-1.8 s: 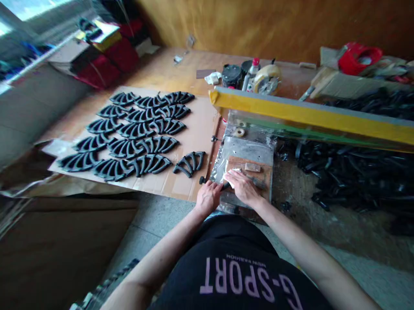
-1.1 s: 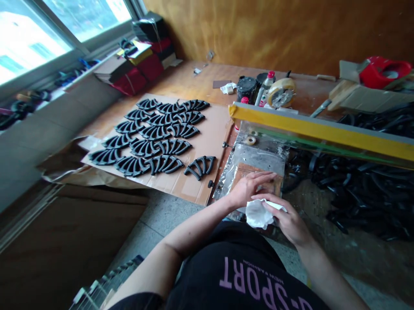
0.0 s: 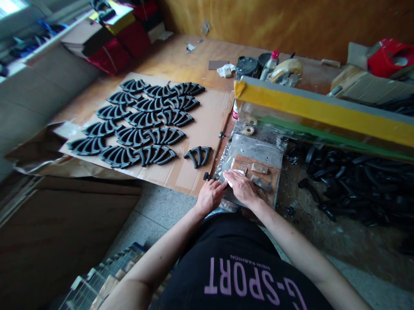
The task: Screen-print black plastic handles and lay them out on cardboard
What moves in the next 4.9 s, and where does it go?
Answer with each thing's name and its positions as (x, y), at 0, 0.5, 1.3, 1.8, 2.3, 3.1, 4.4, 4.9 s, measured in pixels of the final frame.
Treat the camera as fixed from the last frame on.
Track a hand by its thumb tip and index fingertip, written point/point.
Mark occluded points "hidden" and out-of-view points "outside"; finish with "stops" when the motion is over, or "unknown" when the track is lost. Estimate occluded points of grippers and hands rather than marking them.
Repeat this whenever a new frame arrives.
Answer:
white wiping cloth: (232, 175) (236, 175) (232, 180) (264, 181) (259, 178) (242, 171) (225, 186) (227, 189)
black plastic handle: (226, 183) (224, 183) (225, 185) (245, 183) hidden hidden hidden hidden
black plastic handle: (192, 158) (192, 158) (192, 158) (192, 158) (190, 157) (220, 182) (215, 186) (219, 183)
left hand: (224, 190)/(227, 184) (224, 190)/(227, 183) (223, 192)/(227, 185) (249, 189)/(251, 186) (197, 159)/(191, 161) (216, 194)/(217, 187) (217, 194)/(218, 192) (217, 194)/(217, 193)
right hand: (232, 182)/(222, 174) (234, 185)/(224, 177) (230, 180)/(228, 173) (257, 176)/(261, 171) (259, 174)/(261, 169) (240, 170)/(237, 166) (231, 188)/(220, 180) (233, 191)/(220, 183)

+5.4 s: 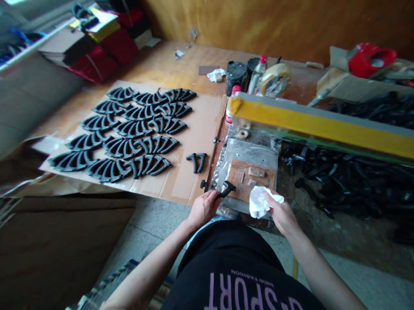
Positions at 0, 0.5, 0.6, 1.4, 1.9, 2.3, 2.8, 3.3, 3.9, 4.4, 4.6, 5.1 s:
white wiping cloth: (262, 201) (320, 214) (325, 216) (285, 200) (273, 193) (266, 186) (260, 189) (248, 188) (250, 186) (251, 183) (256, 179) (271, 177)
black plastic handle: (226, 189) (315, 192) (331, 194) hidden hidden hidden hidden hidden hidden hidden hidden hidden
left hand: (221, 199)/(221, 196) (293, 192)/(290, 187) (300, 191)/(300, 182) (287, 198)/(277, 199) (273, 195)/(268, 187) (266, 189)/(258, 186) (256, 187)/(251, 185) (247, 183)/(244, 178) (250, 181)/(245, 180) (253, 181)/(247, 181) (255, 178)/(250, 175) (248, 158)/(242, 148)
right hand: (264, 193)/(259, 189) (329, 209)/(322, 201) (333, 210)/(326, 203) (287, 195)/(282, 183) (269, 196)/(261, 190) (263, 188)/(259, 186) (257, 190)/(252, 183) (244, 192)/(245, 179) (247, 190)/(246, 179) (252, 186)/(247, 180) (255, 180)/(250, 175) (269, 170)/(264, 166)

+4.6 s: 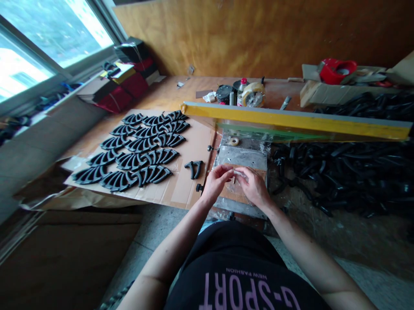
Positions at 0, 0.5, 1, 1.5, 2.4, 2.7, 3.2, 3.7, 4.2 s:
white wiping cloth: (237, 174) (246, 169) (250, 160) (252, 155) stops
left hand: (234, 172)/(232, 171) (221, 152)/(219, 146) (189, 118)/(198, 106) (190, 115)/(203, 114) stops
right hand: (236, 175)/(233, 172) (242, 162)/(241, 161) (250, 149)/(250, 151) (250, 143)/(252, 145) stops

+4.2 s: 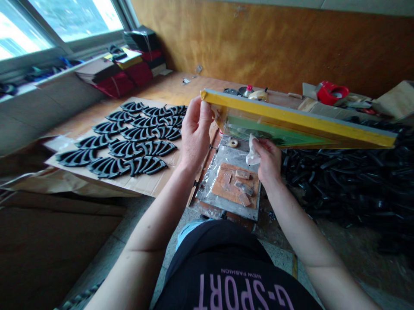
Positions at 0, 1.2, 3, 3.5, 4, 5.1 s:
yellow-edged screen printing frame: (289, 123) (289, 123) hidden hidden hidden (276, 135)
right hand: (253, 140)/(253, 143) (253, 141)/(254, 144) (278, 137)/(276, 137) (302, 182)/(297, 183) (302, 184)/(298, 179) (245, 184)/(239, 178)

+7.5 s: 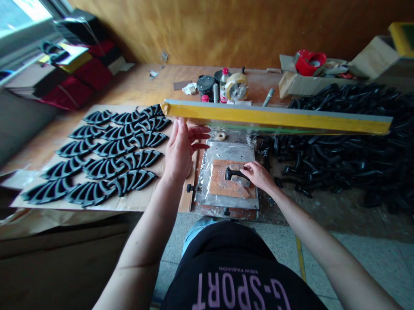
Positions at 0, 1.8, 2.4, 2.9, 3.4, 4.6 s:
white wiping cloth: (235, 101) (235, 101) (256, 137) (272, 168) (243, 200) (239, 174)

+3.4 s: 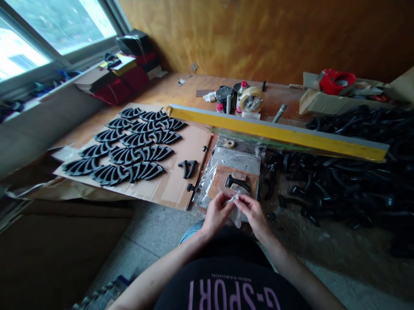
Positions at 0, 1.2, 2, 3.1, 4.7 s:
white wiping cloth: (237, 209) (237, 182) (239, 154) stops
left hand: (236, 200)/(234, 201) (223, 182)/(225, 180) (179, 123)/(192, 119) stops
right hand: (235, 200)/(232, 198) (232, 176)/(233, 175) (237, 144)/(237, 145) stops

